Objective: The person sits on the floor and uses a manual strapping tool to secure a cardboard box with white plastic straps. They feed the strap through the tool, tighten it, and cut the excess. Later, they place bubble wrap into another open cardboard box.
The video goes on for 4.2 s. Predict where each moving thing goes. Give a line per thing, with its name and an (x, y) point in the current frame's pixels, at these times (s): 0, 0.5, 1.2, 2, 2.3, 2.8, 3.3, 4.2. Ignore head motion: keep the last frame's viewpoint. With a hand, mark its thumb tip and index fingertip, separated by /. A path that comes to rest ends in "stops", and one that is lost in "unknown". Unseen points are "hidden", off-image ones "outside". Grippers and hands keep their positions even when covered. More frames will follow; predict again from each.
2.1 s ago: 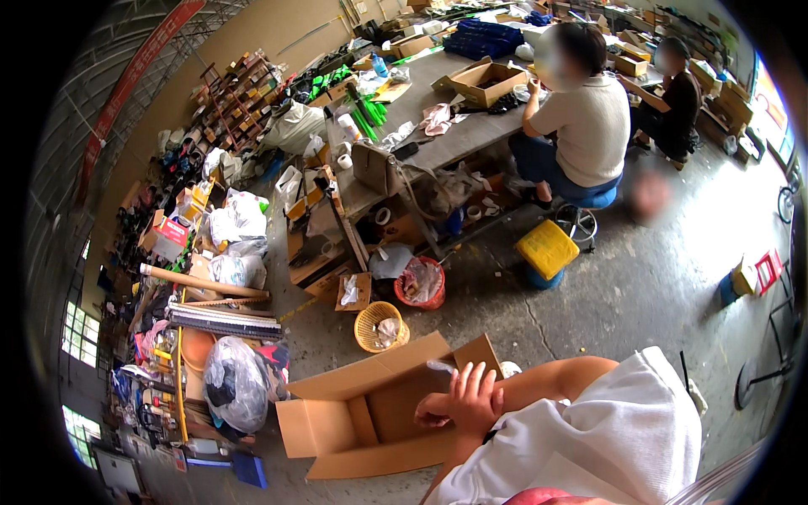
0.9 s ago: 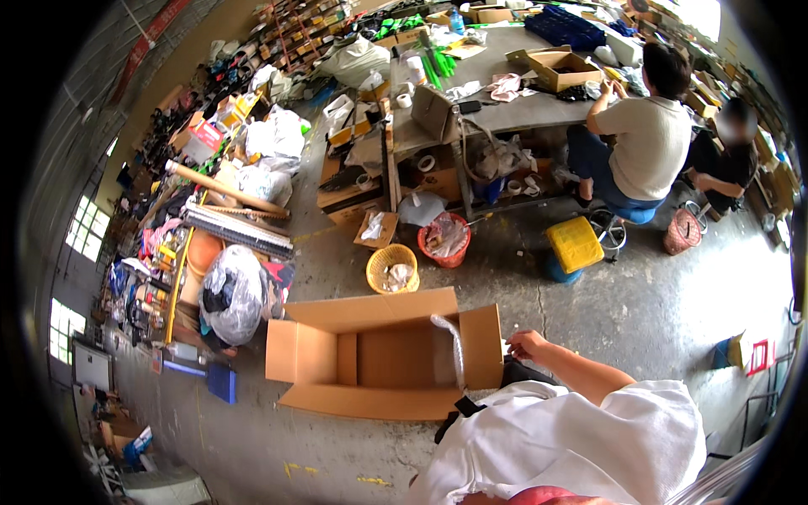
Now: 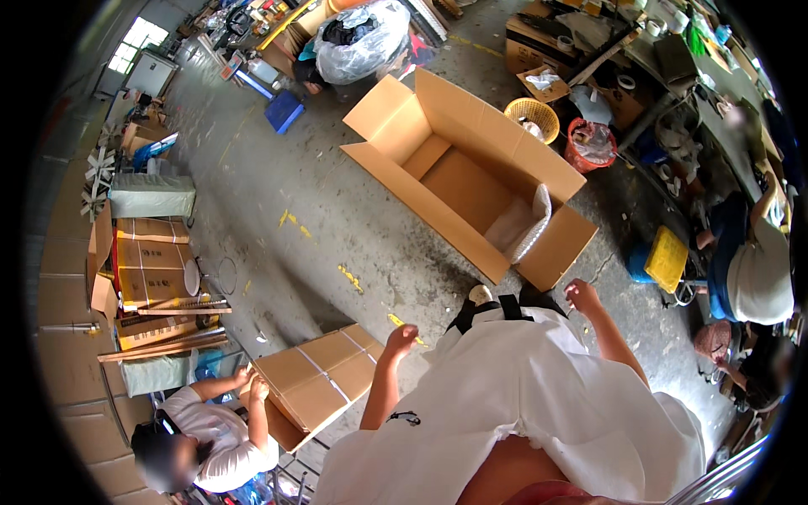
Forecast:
left hand: (418, 329)/(419, 325) (329, 501)/(397, 495) outside/(328, 494) (448, 279)/(449, 253) (438, 283)/(436, 262) (517, 312)/(520, 296) (542, 323)/(541, 313) (511, 401)/(512, 404)
right hand: (572, 291)/(569, 291) (589, 290)/(587, 289) (577, 281)/(575, 281) (554, 343)/(553, 345) (557, 355)/(557, 353) (595, 361)/(594, 360) (616, 380)/(612, 380) (636, 294)/(633, 291)

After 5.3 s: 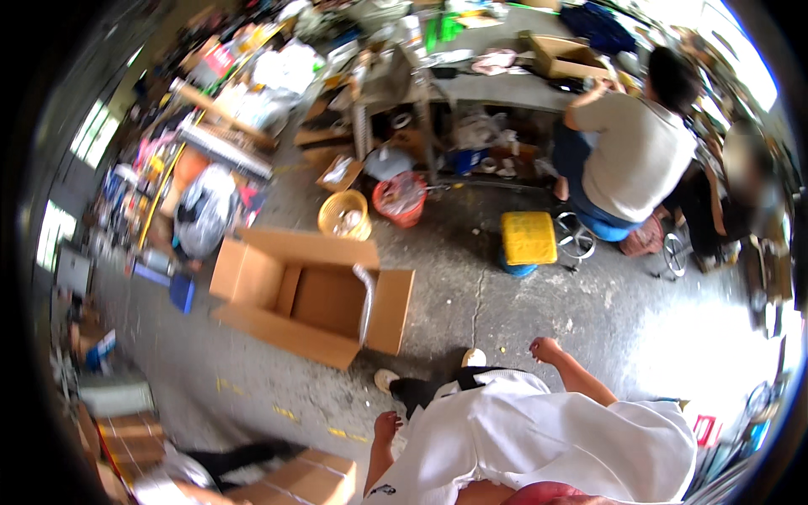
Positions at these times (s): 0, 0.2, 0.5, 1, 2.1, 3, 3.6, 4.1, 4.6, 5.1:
left hand: (394, 414)/(397, 411) (390, 392)/(392, 389) (399, 382)/(400, 379) (397, 357)/(399, 355) (405, 373)/(405, 369) (563, 267)/(562, 268) (582, 264)/(579, 267) (672, 284)/(671, 285) (652, 277)/(650, 280) (700, 267)/(699, 267)
right hand: (532, 351)/(530, 351) (548, 372)/(547, 371) (555, 382)/(552, 381) (541, 392)/(538, 392) (542, 391)/(539, 389) (645, 368)/(645, 364) (595, 415)/(591, 415) (692, 362)/(691, 360) (694, 386)/(692, 386) (720, 335)/(718, 332)

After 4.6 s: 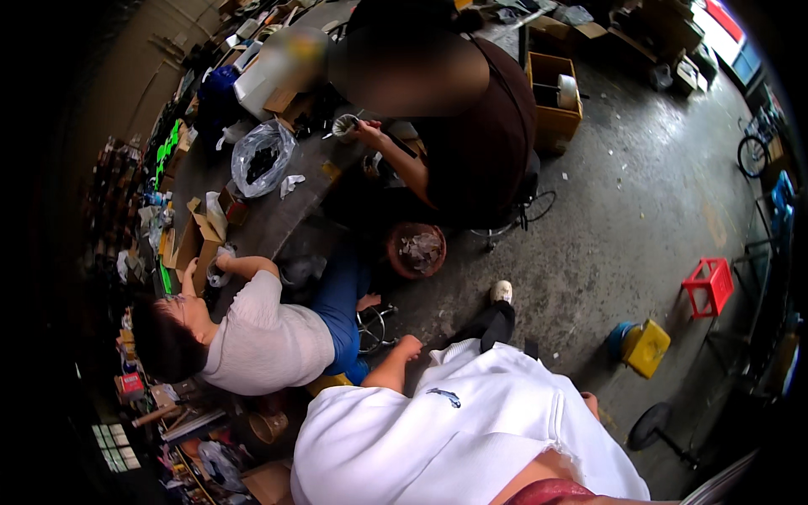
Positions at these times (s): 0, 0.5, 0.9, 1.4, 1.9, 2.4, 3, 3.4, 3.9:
left hand: (421, 346)/(421, 350) (475, 275)/(477, 272) (428, 348)/(432, 351) (509, 281)/(509, 277) (500, 336)/(497, 339) (478, 316)/(476, 312) (487, 331)/(485, 329) (489, 337)/(487, 334) (484, 344)/(476, 335)
right hand: (578, 396)/(577, 394) (591, 301)/(586, 298) (606, 274)/(603, 275) (612, 230)/(608, 231) (600, 220)/(597, 221) (582, 225)/(580, 226) (582, 223)/(579, 225) (580, 221)/(577, 224) (585, 238)/(581, 239)

